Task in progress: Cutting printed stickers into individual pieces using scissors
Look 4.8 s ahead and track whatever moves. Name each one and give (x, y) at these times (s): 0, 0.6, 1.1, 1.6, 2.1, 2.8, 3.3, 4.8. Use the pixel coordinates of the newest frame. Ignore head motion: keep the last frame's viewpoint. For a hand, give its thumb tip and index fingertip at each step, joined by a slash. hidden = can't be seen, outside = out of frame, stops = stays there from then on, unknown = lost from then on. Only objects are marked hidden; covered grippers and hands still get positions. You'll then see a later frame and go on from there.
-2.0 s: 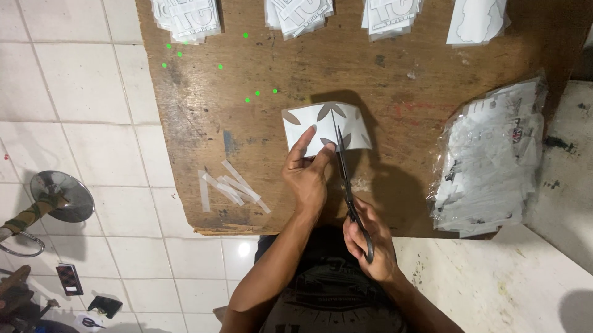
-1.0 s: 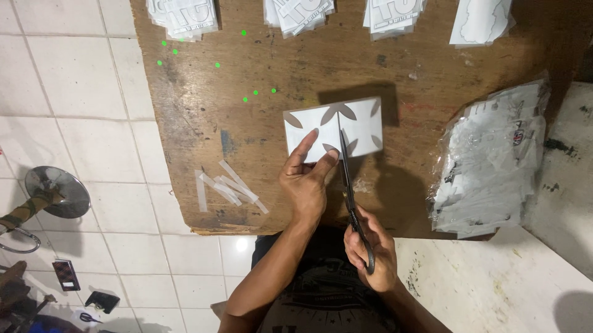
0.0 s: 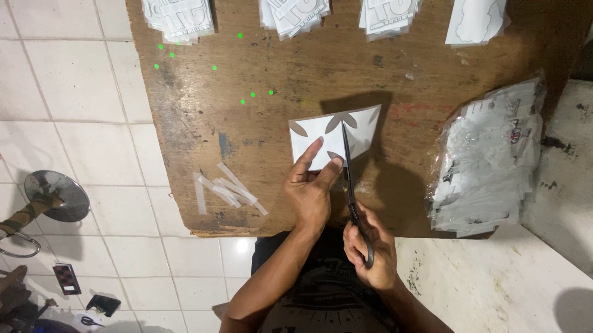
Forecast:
black scissors: (353, 200) (354, 188) (364, 178) (364, 187) stops
white cross sticker: (317, 141) (320, 142) (272, 154) (197, 76) outside outside outside (174, 7)
white cross sticker: (362, 131) (357, 119) (345, 97) (341, 96) (327, 94) (292, 2) stops
white lettering sticker sheet: hidden hidden hidden hidden hidden hidden (463, 206) (521, 314)
left hand: (338, 160)/(321, 141) (341, 160)/(324, 142) (289, 169)/(269, 150) (222, 96)/(149, 75) (204, 8)/outside (223, 29)/outside (225, 31)/outside (410, 315)/(418, 283)
right hand: (353, 229)/(348, 198) (353, 215)/(349, 196) (359, 212)/(376, 184) (344, 118)/(365, 93) (342, 116)/(349, 103) (314, 65)/(319, 36) (430, 212)/(439, 206) (506, 322)/(580, 316)

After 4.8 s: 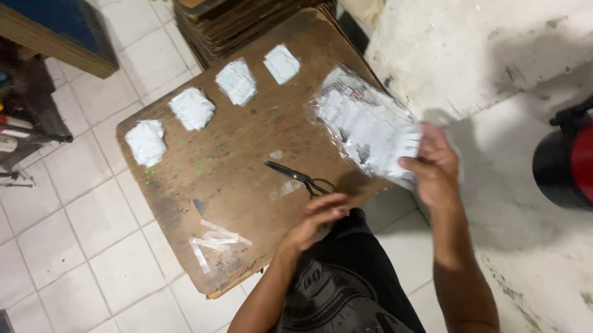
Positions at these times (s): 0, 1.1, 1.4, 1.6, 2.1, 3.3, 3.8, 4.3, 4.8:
black scissors: (301, 178) (302, 177) (306, 180) (309, 182) (292, 188) (280, 174) (278, 169) (274, 151) (281, 135)
white lettering sticker sheet: (397, 151) (247, 164) (247, 165) (246, 165) (244, 163) (249, 165) (247, 165) (241, 172) (253, 160)
left hand: (343, 209)/(344, 191) (268, 162)/(254, 158) (267, 163)/(254, 162) (267, 162)/(254, 159) (262, 159)/(255, 159) (269, 163)/(259, 162) (268, 162)/(258, 162) (267, 164)/(258, 163) (262, 165)/(251, 165)
right hand: (393, 163)/(421, 124) (319, 196)/(316, 181) (320, 204)/(313, 175) (319, 207)/(318, 187) (301, 199)/(297, 193) (286, 186)/(288, 181) (283, 180)/(285, 175) (271, 168)/(277, 156) (282, 148)/(288, 134)

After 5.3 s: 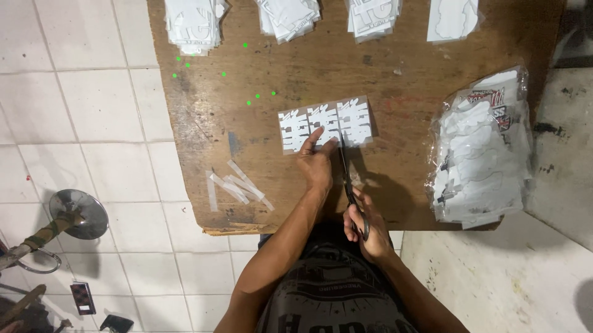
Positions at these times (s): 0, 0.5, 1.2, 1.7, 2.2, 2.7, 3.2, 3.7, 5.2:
black scissors: (348, 185) (350, 181) (351, 173) (351, 166) (368, 134) (384, 148) (352, 188) (353, 184) (355, 167)
white lettering sticker sheet: (324, 126) (327, 125) (328, 127) (315, 133) (319, 133) (338, 126) (340, 126) (341, 126) (330, 130)
left hand: (336, 138)/(320, 127) (339, 139)/(322, 127) (341, 141)/(324, 128) (340, 146)/(324, 135) (344, 149)/(330, 136) (335, 141)/(319, 128) (340, 142)/(325, 128) (341, 142)/(327, 129) (344, 145)/(331, 129)
right hand: (354, 203)/(352, 189) (351, 202)/(352, 186) (350, 194)/(354, 177) (350, 187)/(354, 171) (352, 158)/(374, 134) (376, 169)/(391, 145) (359, 208)/(356, 193) (355, 206)/(356, 189) (357, 188)/(359, 172)

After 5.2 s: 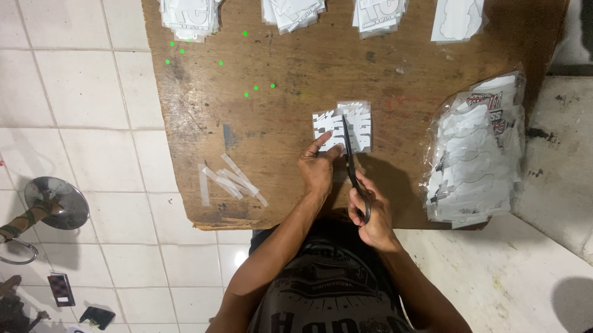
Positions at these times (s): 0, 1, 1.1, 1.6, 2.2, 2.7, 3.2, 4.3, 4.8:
black scissors: (351, 168) (418, 169) stops
white lettering sticker sheet: (328, 130) (279, 154) (281, 159) (277, 151) (289, 143) (279, 136) (254, 135) (256, 113) (274, 107)
white lettering sticker: (357, 126) (357, 126) (357, 126) (347, 125) (324, 156) (321, 133) (266, 89) outside outside
white lettering sticker: hidden hidden hidden hidden hidden (306, 136) (254, 129) (283, 37) outside
white lettering sticker: hidden hidden hidden hidden hidden (299, 145) hidden (248, 112) (270, 103)
left hand: (341, 146)/(329, 130) (295, 174)/(278, 159) (295, 178)/(279, 162) (288, 170)/(274, 155) (298, 167)/(292, 155) (277, 148)/(280, 142) (251, 143)/(248, 142) (245, 120)/(247, 117) (270, 114)/(266, 106)
right hand: (353, 189)/(354, 173) (374, 163)/(389, 152) (344, 148)/(377, 130) (338, 139)/(365, 117) (315, 167)/(332, 134) (320, 134)/(329, 121) (273, 84)/(276, 85) (301, 30)/(299, 23) (290, 104)/(291, 94)

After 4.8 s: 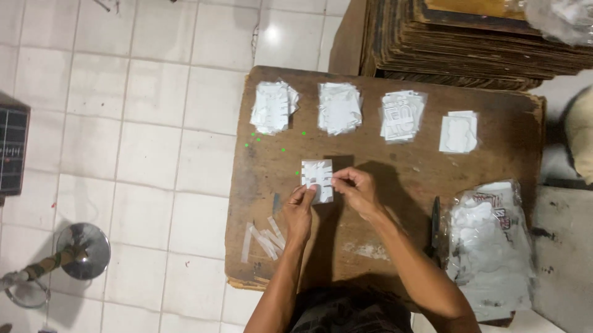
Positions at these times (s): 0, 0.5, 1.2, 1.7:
white lettering sticker sheet: (317, 183) (323, 182) (376, 172) (457, 137)
white lettering sticker: (318, 179) (401, 121) (408, 119) (408, 119)
left hand: (316, 187)/(314, 181) (329, 193)/(324, 183) (386, 197)/(384, 178) (365, 210)/(357, 192)
right hand: (332, 182)/(333, 175) (411, 129)/(417, 123) (390, 182)/(393, 174) (476, 142)/(489, 136)

